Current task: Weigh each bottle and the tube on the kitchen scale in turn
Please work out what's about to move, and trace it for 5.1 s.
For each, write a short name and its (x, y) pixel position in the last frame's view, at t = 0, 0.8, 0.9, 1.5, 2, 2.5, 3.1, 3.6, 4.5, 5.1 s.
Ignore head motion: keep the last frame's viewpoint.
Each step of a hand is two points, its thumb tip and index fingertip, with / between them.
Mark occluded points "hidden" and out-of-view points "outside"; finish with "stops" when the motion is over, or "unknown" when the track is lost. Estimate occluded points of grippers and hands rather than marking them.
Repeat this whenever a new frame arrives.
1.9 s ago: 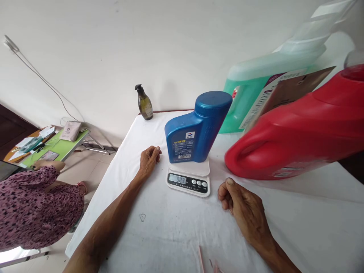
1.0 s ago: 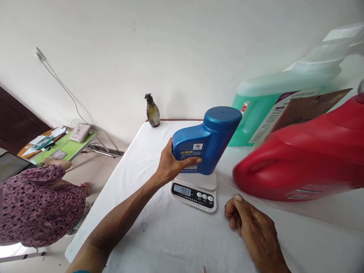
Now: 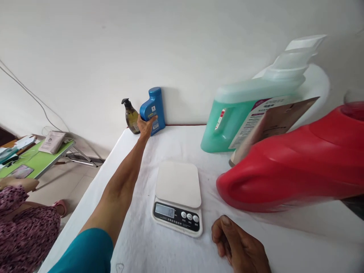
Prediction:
blue plastic bottle: (154, 113) (151, 97) stops
translucent jug of green liquid: (247, 110) (247, 111) (247, 111) (216, 103) (172, 140) (175, 143) stops

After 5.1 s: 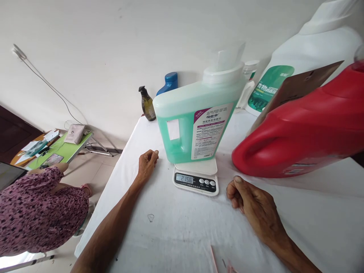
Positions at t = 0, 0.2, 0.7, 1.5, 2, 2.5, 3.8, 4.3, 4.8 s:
translucent jug of green liquid: (195, 121) (195, 121) (195, 121) (195, 118) (141, 115) (141, 113) stops
red detergent jug: (307, 133) (307, 133) (307, 133) (307, 133) (307, 133) (307, 133) hidden (297, 106) (198, 113)
left hand: (158, 150)/(157, 161) (159, 150)/(157, 161) (164, 145)/(157, 137) (180, 112)/(166, 129) (134, 109)/(128, 122) (134, 106)/(129, 119) unknown

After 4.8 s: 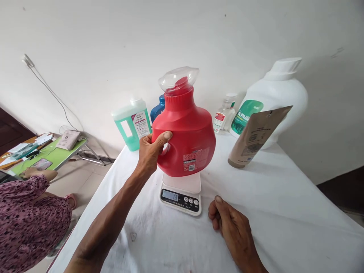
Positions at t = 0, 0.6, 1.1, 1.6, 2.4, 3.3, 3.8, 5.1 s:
red detergent jug: (184, 134) (184, 143) (183, 140) (185, 141) (185, 141) (185, 141) (185, 141) (155, 122)
left hand: (170, 131)/(156, 148) (173, 140)/(161, 152) (165, 142)/(163, 150) (146, 157)/(149, 170) (153, 160)/(150, 171) (154, 161)/(151, 171) (153, 160)/(150, 171) (152, 118)/(144, 132)

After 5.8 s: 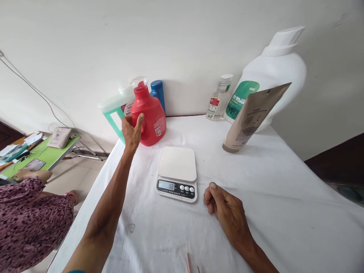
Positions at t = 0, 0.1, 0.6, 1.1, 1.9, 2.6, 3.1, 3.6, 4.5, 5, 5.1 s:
beige squeeze tube: (252, 117) (252, 117) (251, 116) (221, 123) (175, 135) stops
left hand: (143, 114)/(135, 118) (149, 115)/(133, 110) (259, 136)/(240, 124) unknown

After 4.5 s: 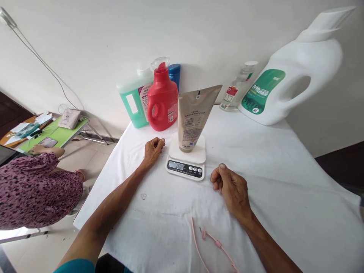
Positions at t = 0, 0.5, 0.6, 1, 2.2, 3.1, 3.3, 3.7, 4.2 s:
beige squeeze tube: (193, 118) (193, 118) (193, 118) (194, 120) (137, 110) stops
small clear bottle with white cap: (237, 89) (237, 89) (237, 89) (237, 89) (237, 89) (245, 82) (244, 82) (233, 94) (198, 116)
left hand: (164, 139)/(163, 147) (167, 138)/(165, 141) (178, 140)/(171, 131) (199, 144)/(190, 137) (150, 126)/(142, 123) (258, 90)/(239, 76) (253, 90)/(238, 81) (241, 98)/(232, 90) (206, 122)/(199, 108)
right hand: (220, 162)/(213, 181) (220, 162)/(214, 182) (220, 162)/(214, 182) (219, 162)/(213, 181) (220, 163)/(215, 182) (226, 164)/(221, 184) (225, 164)/(221, 183) (225, 163)/(220, 183) (224, 162)/(218, 182)

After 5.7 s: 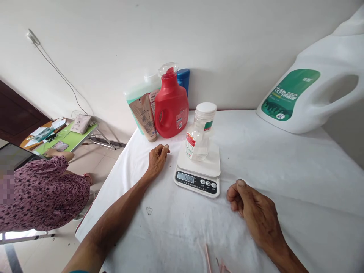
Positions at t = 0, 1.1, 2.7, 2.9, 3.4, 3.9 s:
small clear bottle with white cap: (198, 135) (198, 135) (203, 94) (210, 94) stops
white detergent jug with green label: (316, 85) (316, 85) (316, 85) (316, 85) (327, 70) hidden
left hand: (168, 144)/(168, 154) (172, 148)/(169, 156) (209, 102)/(196, 96) (221, 106)/(196, 96) outside unknown
right hand: (237, 178)/(231, 200) (236, 178)/(232, 201) (243, 180)/(237, 204) (241, 180)/(237, 203) (245, 180)/(248, 205) (247, 179)/(243, 204)

